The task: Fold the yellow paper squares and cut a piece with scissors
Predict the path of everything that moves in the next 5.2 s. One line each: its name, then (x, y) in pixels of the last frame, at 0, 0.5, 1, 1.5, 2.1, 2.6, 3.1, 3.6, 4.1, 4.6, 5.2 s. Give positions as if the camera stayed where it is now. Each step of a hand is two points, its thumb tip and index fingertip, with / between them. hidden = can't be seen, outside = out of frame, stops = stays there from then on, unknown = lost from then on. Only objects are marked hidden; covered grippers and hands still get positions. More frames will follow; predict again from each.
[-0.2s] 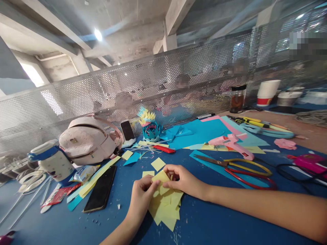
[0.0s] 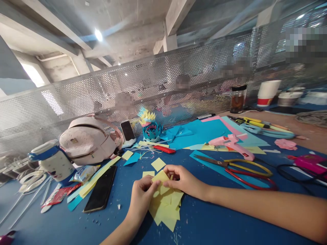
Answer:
creased yellow paper piece: (161, 180) (163, 186) (165, 187) (163, 183) (161, 183) (164, 184) (163, 184) (160, 184) (164, 194) stops
left hand: (159, 179)/(156, 193) (160, 183)/(159, 197) (162, 183)/(161, 198) (159, 180)/(158, 193) (158, 180)/(157, 194) (158, 179)/(157, 173) (157, 177)/(154, 183) (156, 178)/(155, 177) (163, 184)/(163, 184) (163, 183)/(163, 185) (163, 183)/(161, 181)
right hand: (162, 183)/(166, 180) (162, 179)/(167, 180) (164, 173)/(171, 181) (163, 180)/(172, 190) (164, 186)/(182, 200) (167, 171)/(170, 188) (165, 181)/(163, 177) (164, 177)/(168, 183) (165, 184)/(168, 190) (165, 186)/(168, 191) (164, 183)/(167, 189)

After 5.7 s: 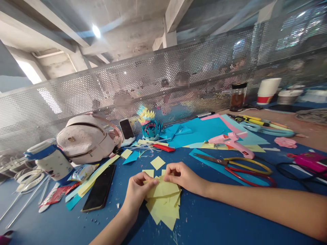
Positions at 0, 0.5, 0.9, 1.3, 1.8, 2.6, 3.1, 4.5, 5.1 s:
creased yellow paper piece: (161, 188) (158, 180) (159, 180) (159, 179) (158, 177) (157, 177) (157, 177) (160, 186) (165, 194)
left hand: (159, 179)/(153, 185) (156, 176)/(156, 176) (156, 176)/(153, 180) (155, 176)/(151, 182) (158, 179)/(156, 178) (158, 178)/(156, 180) (158, 178)/(155, 181) (157, 179)/(156, 179) (163, 184)/(163, 184)

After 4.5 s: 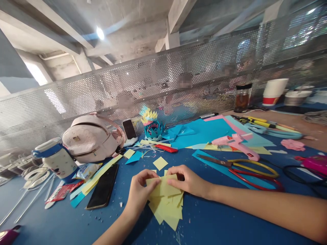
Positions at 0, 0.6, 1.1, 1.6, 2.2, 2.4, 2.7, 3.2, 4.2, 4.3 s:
creased yellow paper piece: (163, 186) (168, 194) (169, 195) (168, 194) (166, 188) (166, 189) (166, 187) (166, 186) (167, 190) (167, 190)
left hand: (160, 179)/(159, 180) (166, 185)/(166, 185) (166, 185)/(166, 186) (167, 184)/(166, 184) (165, 182)/(162, 181) (164, 181)/(161, 183) (165, 180)/(161, 182) (166, 182)/(162, 181) (160, 180)/(160, 167) (165, 184)/(160, 165)
right hand: (166, 180)/(170, 185) (168, 184)/(169, 186) (168, 185)/(169, 187) (167, 183)/(170, 185) (166, 179)/(169, 182) (166, 179)/(170, 182) (166, 178)/(170, 181) (166, 177)/(169, 180) (166, 187)/(162, 171) (166, 188)/(164, 176)

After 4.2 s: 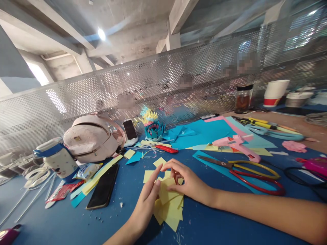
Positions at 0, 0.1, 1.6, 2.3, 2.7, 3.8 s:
small yellow paper square: (149, 176) (149, 176) (151, 177) (159, 188) (148, 176) hidden
left hand: (161, 181)/(161, 167) (165, 184)/(160, 166) (151, 174)/(149, 172) (154, 176)/(155, 176) (145, 168)/(147, 167) (182, 235)/(182, 188)
right hand: (166, 188)/(163, 172) (166, 189)/(164, 177) (179, 183)/(176, 172) (178, 177)/(170, 170) (175, 166)/(169, 163) (172, 176)/(163, 169)

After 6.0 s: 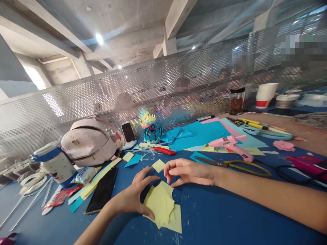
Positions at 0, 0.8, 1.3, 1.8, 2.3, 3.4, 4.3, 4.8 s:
stack of yellow paper squares: (161, 205) (164, 211) (165, 212) (163, 191) (161, 188) (163, 173) (164, 179) (163, 178)
left hand: (155, 224)/(160, 179) (156, 222)/(160, 189) (159, 217)/(159, 195) (160, 190)/(159, 176) (162, 190)/(156, 173) (157, 183)/(153, 181) (160, 187)/(157, 174) (162, 186)/(158, 176)
right hand: (170, 173)/(167, 175) (168, 179)/(164, 178) (167, 208)/(160, 190) (164, 188)/(162, 183) (164, 185)/(158, 176) (166, 173)/(160, 162) (166, 179)/(162, 173) (166, 182)/(161, 173)

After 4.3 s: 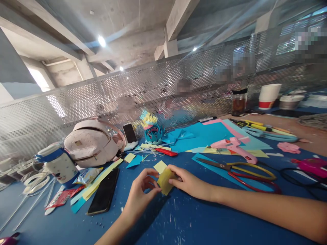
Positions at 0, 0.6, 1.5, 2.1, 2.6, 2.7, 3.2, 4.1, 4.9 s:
stack of yellow paper squares: (166, 180) (165, 179) (165, 187) (165, 184) (167, 188) (167, 189) (165, 186) (166, 183) (165, 187)
left hand: (162, 188)/(158, 176) (163, 188)/(160, 177) (170, 203)/(164, 182) (167, 195)/(163, 177) (170, 202)/(166, 180) (171, 203)/(167, 182) (167, 196)/(163, 178) (163, 192)/(168, 174) (168, 197)/(164, 179)
right hand: (168, 181)/(164, 174) (168, 183)/(163, 175) (167, 182)/(164, 175) (165, 179)/(167, 179) (171, 184)/(164, 176) (171, 185)/(164, 179) (165, 181)/(165, 181) (167, 180)/(165, 177) (167, 178)/(164, 177)

